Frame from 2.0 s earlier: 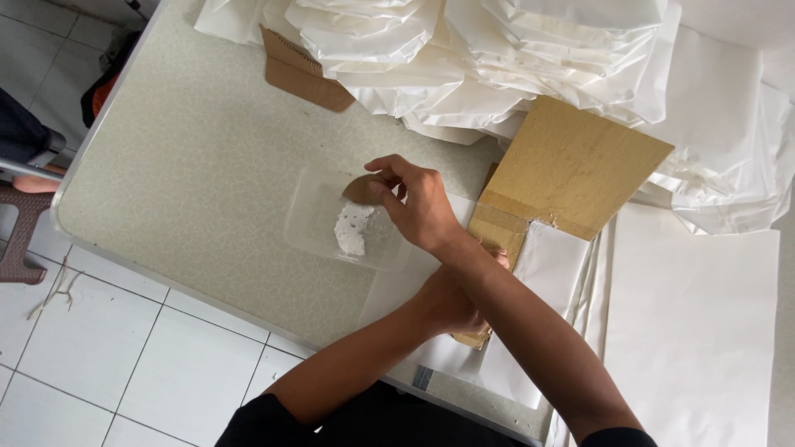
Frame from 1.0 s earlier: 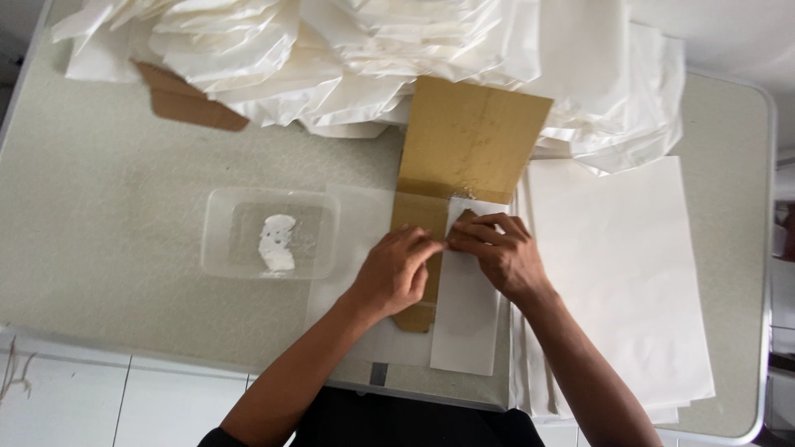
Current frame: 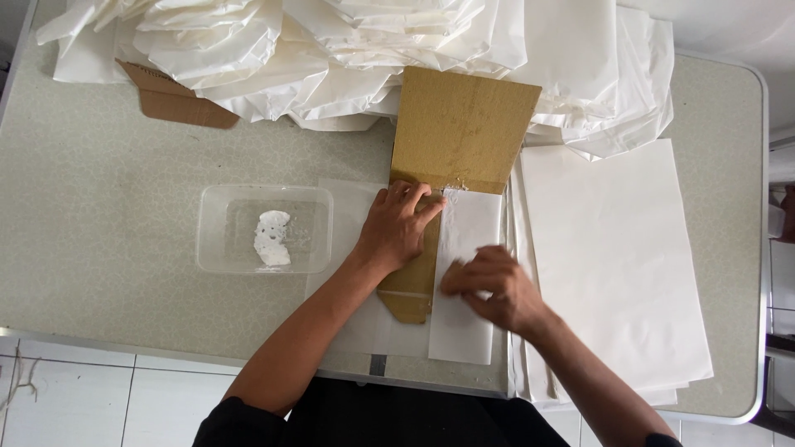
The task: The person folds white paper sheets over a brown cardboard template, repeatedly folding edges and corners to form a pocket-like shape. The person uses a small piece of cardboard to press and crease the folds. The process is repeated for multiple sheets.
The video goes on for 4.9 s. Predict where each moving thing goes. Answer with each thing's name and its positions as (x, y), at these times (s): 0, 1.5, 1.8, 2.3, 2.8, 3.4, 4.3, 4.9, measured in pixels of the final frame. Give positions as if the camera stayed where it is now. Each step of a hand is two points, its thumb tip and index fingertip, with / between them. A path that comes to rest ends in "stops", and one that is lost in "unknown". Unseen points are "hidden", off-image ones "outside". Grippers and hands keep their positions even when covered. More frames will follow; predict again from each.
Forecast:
small brown cardboard piece: (452, 276) (266, 220) (267, 210) (353, 195) (453, 254) (445, 318) (447, 322) (455, 278)
folded white paper sheet: (447, 267) (455, 261) (452, 257) (449, 299) (451, 289) (457, 273) (459, 273) (460, 256)
left hand: (418, 221)/(438, 208) (439, 219)/(436, 207) (429, 213)/(436, 208) (448, 215)/(436, 212) (422, 228)/(441, 213) (427, 226)/(445, 213) stops
right hand: (461, 289)/(454, 293) (287, 213)/(269, 216) (271, 206)/(261, 202) (350, 209)/(341, 188) (464, 271)/(450, 278) (455, 341)/(445, 348) (445, 347)/(442, 352) (470, 294)/(450, 302)

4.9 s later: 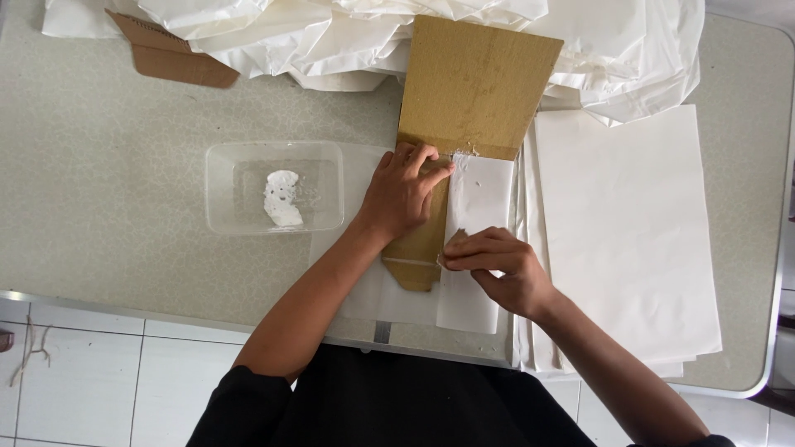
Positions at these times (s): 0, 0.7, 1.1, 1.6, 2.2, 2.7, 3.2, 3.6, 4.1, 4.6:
small brown cardboard piece: (453, 245) (443, 266) (444, 275) (420, 273) (300, 184) stops
tan cardboard template: (465, 132) (464, 133) (462, 134) (464, 130) (451, 123) (462, 133) (461, 135) (462, 134) stops
folded white paper sheet: (460, 223) (460, 229) (459, 237) (463, 220) (453, 241) stops
clear plastic glue tub: (275, 187) (275, 187) (275, 187) (275, 187) (275, 187) (275, 187) (258, 184) stops
left hand: (425, 186)/(446, 175) (428, 186)/(445, 175) (427, 188)/(446, 177) (425, 189)/(444, 175) (432, 188)/(442, 170) (423, 169)/(429, 165) (382, 168)/(371, 147) (379, 171)/(374, 150) (372, 168)/(366, 153) (373, 170)/(380, 144)
right hand: (467, 261)/(447, 268) (448, 281)/(439, 292) (450, 298)/(447, 309) (425, 276)/(414, 287) (450, 155)/(443, 134) (485, 180)/(501, 141) (480, 180)/(497, 145) stops

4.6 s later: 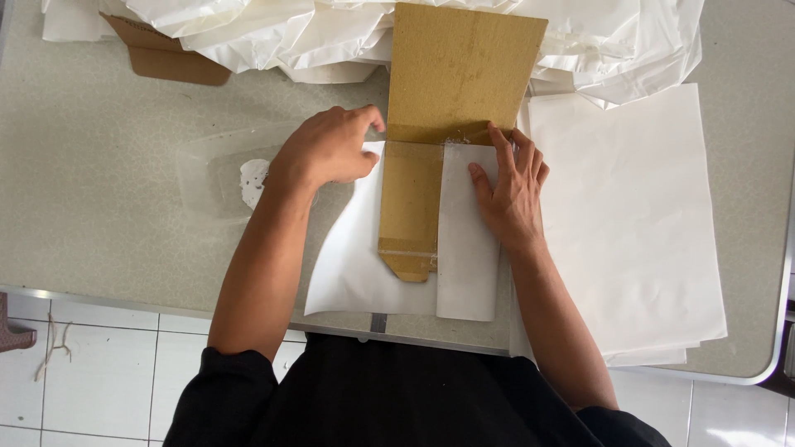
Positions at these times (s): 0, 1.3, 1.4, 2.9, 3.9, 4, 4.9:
left hand: (366, 160)/(373, 133) (444, 189)/(452, 166) (446, 191)/(453, 165) (467, 267)/(460, 171) (455, 185)/(456, 162) (455, 188)/(450, 167) (441, 166)/(445, 171)

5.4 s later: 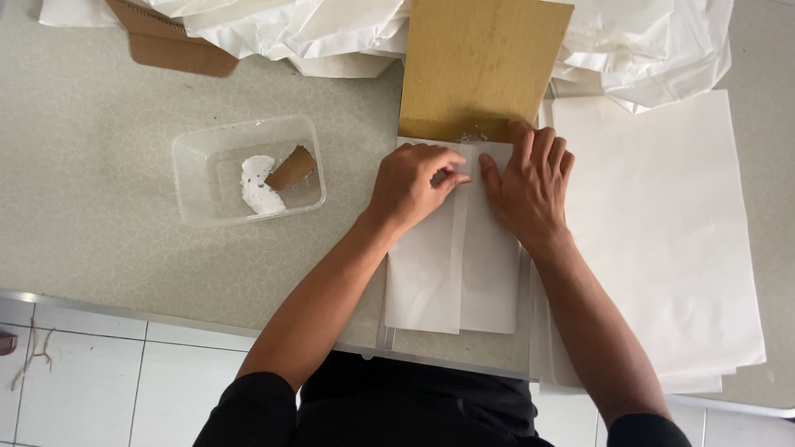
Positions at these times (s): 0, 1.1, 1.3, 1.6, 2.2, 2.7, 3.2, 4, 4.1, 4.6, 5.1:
tan cardboard template: (472, 107) (477, 102) (480, 105) (490, 100) (490, 109) (488, 113) (482, 114) (494, 94) (469, 97) (413, 260) (433, 332)
folded white paper sheet: (456, 237) (461, 230) (461, 234) (462, 236) (460, 246) (469, 248) (466, 234) (487, 246) (491, 231) (572, 110) (480, 168)
left hand: (462, 176)/(464, 164) (464, 167)/(458, 164) (459, 150)/(429, 158) (442, 143)/(398, 95) (463, 188)/(475, 152) (472, 307)/(503, 184) (456, 339)/(510, 227) (351, 117)/(399, 107) (357, 127)/(410, 107) (380, 167)/(380, 155) (427, 153)/(427, 138)
right hand: (482, 157)/(514, 133) (498, 153)/(519, 122) (501, 150)/(545, 110) (515, 145)/(567, 113) (540, 131)/(568, 114) (524, 134)/(566, 108) (524, 130)/(556, 103) (589, 73)/(670, 37) (564, 58)/outside (410, 141)/(372, 104) (362, 300)/(357, 287)

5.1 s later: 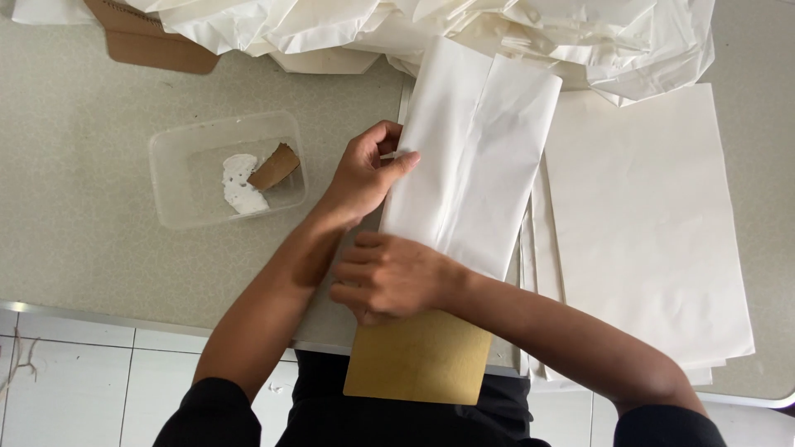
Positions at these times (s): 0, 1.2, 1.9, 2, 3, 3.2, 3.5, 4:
small brown cardboard piece: (273, 168) (273, 168) (273, 168) (273, 168) (224, 160) (219, 131) (308, 89) (482, 113)
tan cardboard template: (422, 338) (431, 314) (429, 330) stops
folded white paper sheet: (466, 171) (457, 180) (455, 216) (454, 215) (477, 197) (480, 205) (445, 245) (464, 214)
left hand: (413, 157)/(414, 143) (410, 161)/(397, 144) (462, 182)/(465, 128) (463, 182)/(469, 135) (463, 181)/(468, 144) (467, 185)/(472, 147) (474, 183)/(471, 136) (466, 179)/(474, 148)
right hand: (349, 307)/(345, 294) (510, 102)/(510, 98) (486, 149)/(474, 135) (484, 143)/(476, 126) (240, 147)/(231, 155) (230, 121)/(215, 115) (315, 101)/(327, 83) (497, 116)/(476, 114)

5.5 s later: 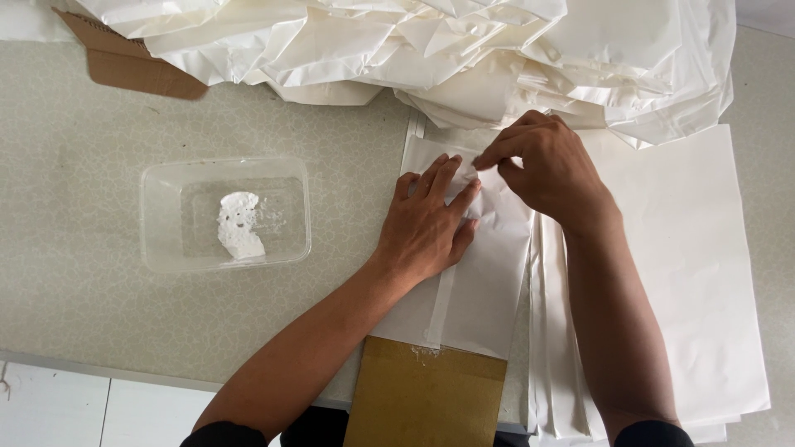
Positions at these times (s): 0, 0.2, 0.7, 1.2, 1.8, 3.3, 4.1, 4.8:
small brown cardboard piece: (486, 163) (491, 171) (492, 178) (520, 141) (260, 234) (272, 221) stops
folded white paper sheet: (463, 261) (462, 261) (463, 262) (465, 258) (484, 253) (459, 248) stops
left hand: (473, 221)/(474, 188) (473, 220)/(474, 187) (470, 219)/(466, 185) (469, 214)/(475, 179) (476, 224)/(474, 166) (468, 211)/(428, 142) stops
right hand: (505, 158)/(481, 168) (517, 162)/(487, 177) (514, 169)/(487, 185) (552, 148)/(514, 143) (283, 226)/(250, 246) (487, 163)/(489, 135) (480, 187)/(502, 188) (497, 214)/(500, 182)

